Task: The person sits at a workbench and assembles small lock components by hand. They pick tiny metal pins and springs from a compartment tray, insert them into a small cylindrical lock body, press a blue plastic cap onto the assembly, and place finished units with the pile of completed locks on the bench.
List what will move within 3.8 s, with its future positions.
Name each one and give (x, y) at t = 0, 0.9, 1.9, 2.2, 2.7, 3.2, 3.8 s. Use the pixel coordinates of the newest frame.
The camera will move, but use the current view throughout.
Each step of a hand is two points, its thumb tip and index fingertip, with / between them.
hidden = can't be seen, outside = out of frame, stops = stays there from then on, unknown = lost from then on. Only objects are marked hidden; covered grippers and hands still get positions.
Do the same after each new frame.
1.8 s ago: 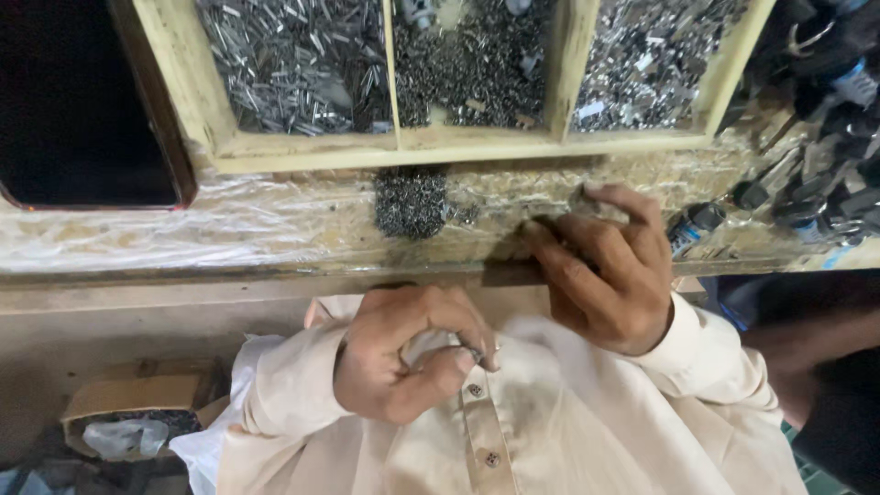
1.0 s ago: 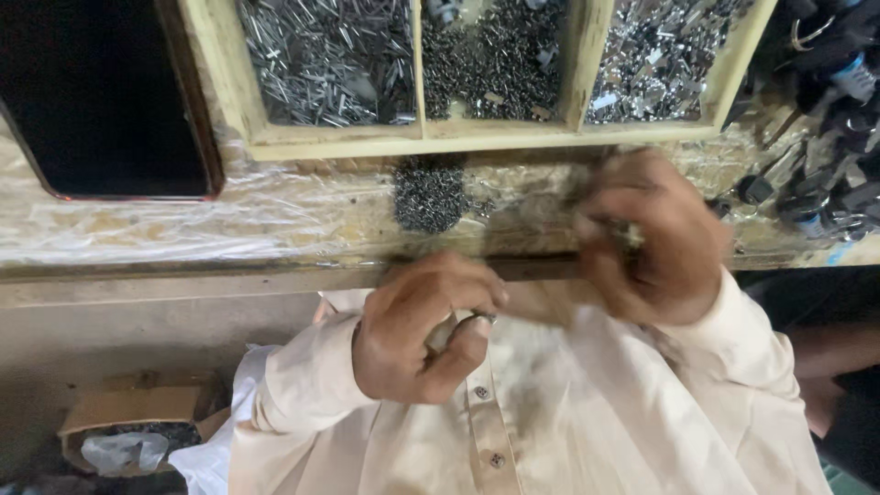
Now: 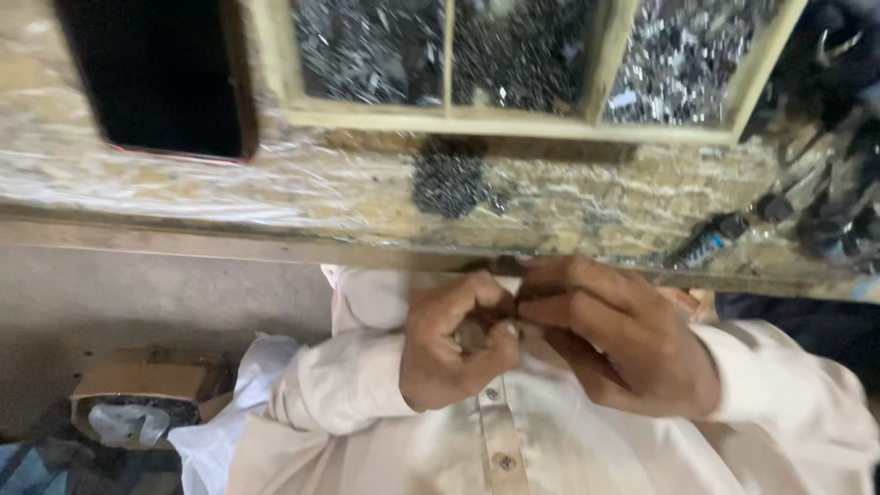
gray cylindrical lock body: hidden hidden hidden hidden hidden (520, 295) (537, 343)
small stack of metal lock wafers: (516, 323) (481, 289) (536, 302) (521, 291) (508, 315) (496, 340) hidden
left hand: (515, 326)/(510, 313) (480, 284)/(482, 275) (524, 309)/(531, 293) (517, 304)/(521, 288) (504, 294)/(511, 284) (484, 333)/(496, 329) (508, 356)/(496, 344)
right hand: (532, 323)/(518, 298) (577, 280)/(540, 276) (546, 284)/(563, 275) (625, 244)/(645, 226) outside (538, 312)/(535, 271) (555, 348)/(536, 308)

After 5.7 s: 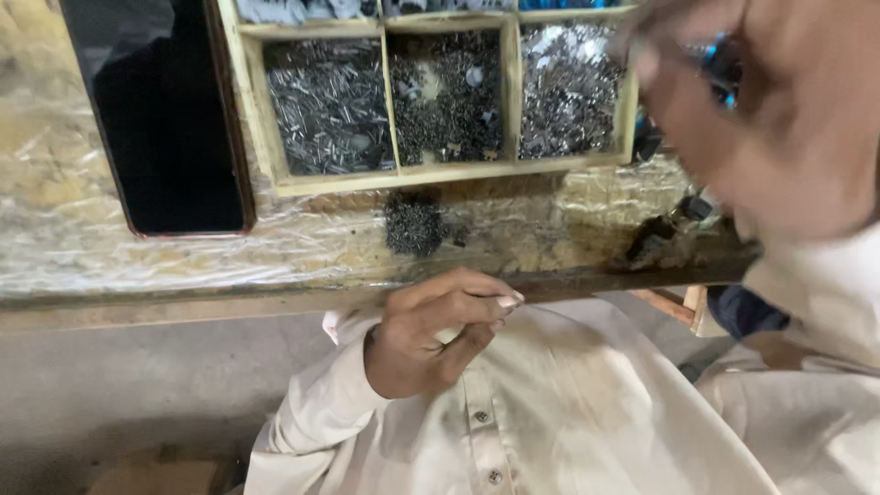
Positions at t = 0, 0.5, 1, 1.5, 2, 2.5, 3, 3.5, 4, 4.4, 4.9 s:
key pair on a ring with a blue-capped lock: (672, 224) (672, 224) (672, 224) (672, 224) (655, 258) (573, 231) (590, 285) (622, 314) hidden hidden hidden
gray cylindrical lock body: hidden (493, 306) (498, 338) (503, 372) (477, 332) (486, 312) hidden hidden hidden hidden hidden
blue plastic cap: hidden (527, 314) (497, 342) (514, 375) (491, 337) (503, 313) (501, 328) hidden hidden hidden hidden
left hand: (495, 324)/(500, 318) (486, 326)/(489, 312) (497, 362)/(478, 309) (521, 369)/(535, 343) (489, 345)/(490, 317) (497, 322)/(493, 293) (493, 321)/(489, 305) (528, 343)/(510, 306) (494, 331)/(436, 255) (500, 338)/(473, 280) (496, 326)/(471, 284)
right hand: (666, 85)/(663, 47) (547, 315)/(549, 275) (507, 341)/(516, 323) (620, 290)/(634, 234) (683, 251)/(694, 239) (594, 274)/(595, 224) (603, 331)/(543, 311) (592, 318)/(547, 294) unknown

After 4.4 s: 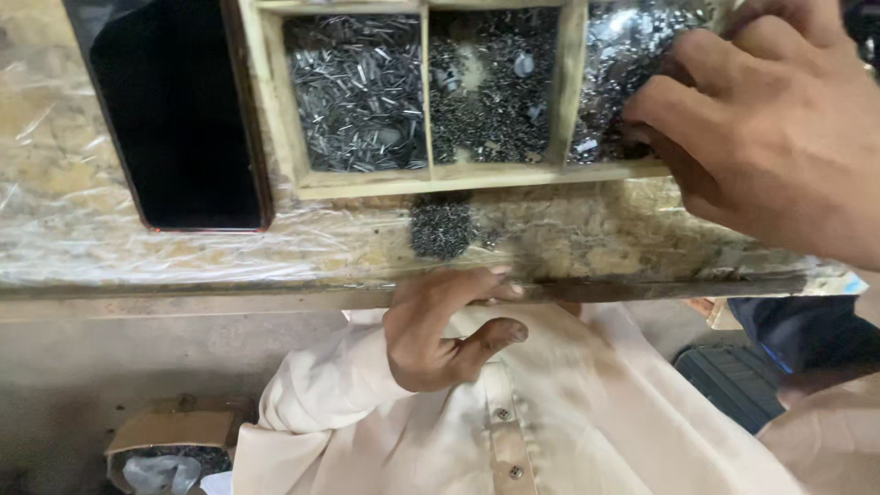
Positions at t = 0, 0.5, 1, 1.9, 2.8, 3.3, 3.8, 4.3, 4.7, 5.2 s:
small stack of metal lock wafers: hidden hidden hidden hidden hidden hidden (516, 363) (484, 383) (472, 367) (503, 357)
left hand: (522, 337)/(499, 277) (519, 325)/(496, 282) (533, 363)/(521, 322) (529, 296)/(546, 267) (508, 352)/(504, 333) (525, 347)/(520, 321) (514, 371)/(500, 356) (469, 392)/(469, 374) (468, 357)/(470, 350) (509, 351)/(517, 337)
right hand: (676, 146)/(661, 120) (695, 126)/(706, 112) (598, 356)/(598, 342) (621, 255)/(637, 218) (645, 268)/(663, 245) (617, 276)/(614, 252) (560, 274)/(557, 232) (632, 260)/(637, 233) (595, 269)/(593, 249) (594, 333)/(580, 333)

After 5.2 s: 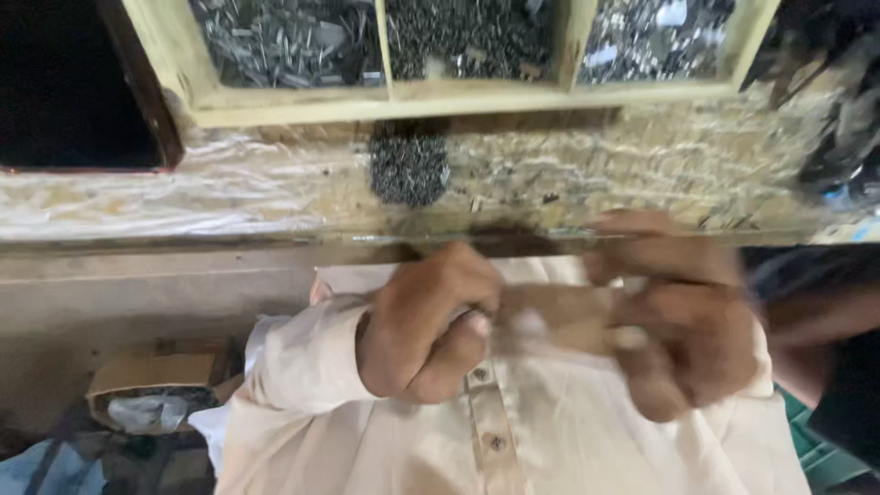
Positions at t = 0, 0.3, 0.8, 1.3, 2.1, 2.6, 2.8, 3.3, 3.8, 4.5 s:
small stack of metal lock wafers: (483, 316) (529, 292) (535, 294) (477, 290) hidden hidden hidden (511, 242) (459, 297) (520, 287)
left hand: (490, 309)/(499, 294) (515, 308)/(510, 285) (515, 307)/(513, 295) (487, 285)/(477, 279) (493, 266)/(491, 256) (489, 264)/(486, 255) (494, 261)/(489, 253) (505, 254)/(500, 242) (457, 304)/(462, 292) (509, 288)/(510, 270)
right hand: (587, 288)/(573, 291) (557, 291)/(560, 285) (562, 293)/(557, 281) (490, 231)/(473, 216) (438, 69)/(413, 17) (448, 82)/(400, 49) (439, 54)/(413, 34) (365, 16)/outside (600, 257)/(612, 253) (534, 278)/(552, 274)

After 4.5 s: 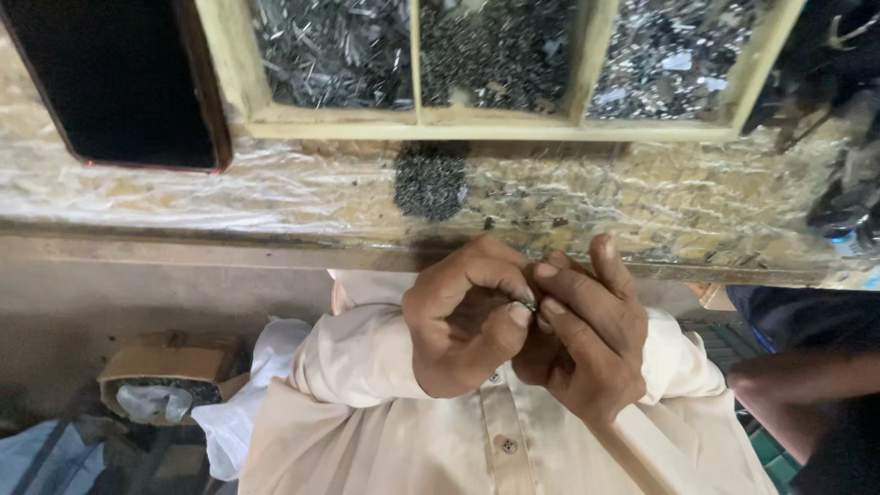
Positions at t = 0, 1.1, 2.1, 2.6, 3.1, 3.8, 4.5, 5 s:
gray cylindrical lock body: hidden hidden (543, 343) hidden hidden hidden (496, 280) (496, 308)
blue plastic cap: hidden hidden hidden hidden hidden (607, 234) (554, 290) (510, 313)
small stack of metal lock wafers: (529, 307) (518, 293) hidden hidden hidden hidden hidden hidden
left hand: (519, 307)/(521, 289) (502, 299)/(513, 286) (505, 359)/(494, 340) (569, 348)/(574, 301) (519, 301)/(511, 298) (500, 334)/(490, 337) (496, 292)/(481, 286) (477, 318)/(495, 292)

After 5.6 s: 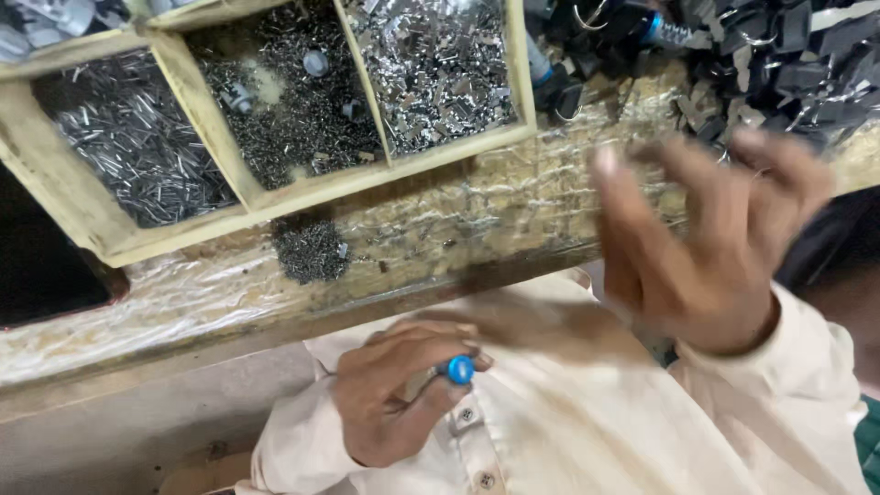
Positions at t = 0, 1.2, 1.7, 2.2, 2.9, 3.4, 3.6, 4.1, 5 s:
blue plastic cap: (461, 368) (457, 327) hidden hidden hidden hidden hidden hidden hidden
key pair on a ring with a blue-capped lock: hidden (547, 278) (606, 73) hidden hidden hidden hidden hidden hidden
small stack of metal lock wafers: hidden hidden hidden hidden hidden hidden (457, 373) (444, 351) (486, 319)
left hand: (477, 362)/(481, 329) (442, 323)/(437, 297) (460, 349)/(358, 267) (451, 344)/(408, 303) (466, 361)/(445, 322) (414, 375)/(428, 364) (445, 378)/(434, 362) (442, 359)/(426, 348) (471, 337)/(471, 322)
right hand: (563, 229)/(546, 202) (558, 346)/(506, 302) (578, 169)/(568, 136) (513, 254)/(501, 236) (469, 306)/(461, 291) (544, 367)/(524, 333) (476, 274)/(461, 247) (516, 259)/(507, 254) (507, 312)/(498, 304)

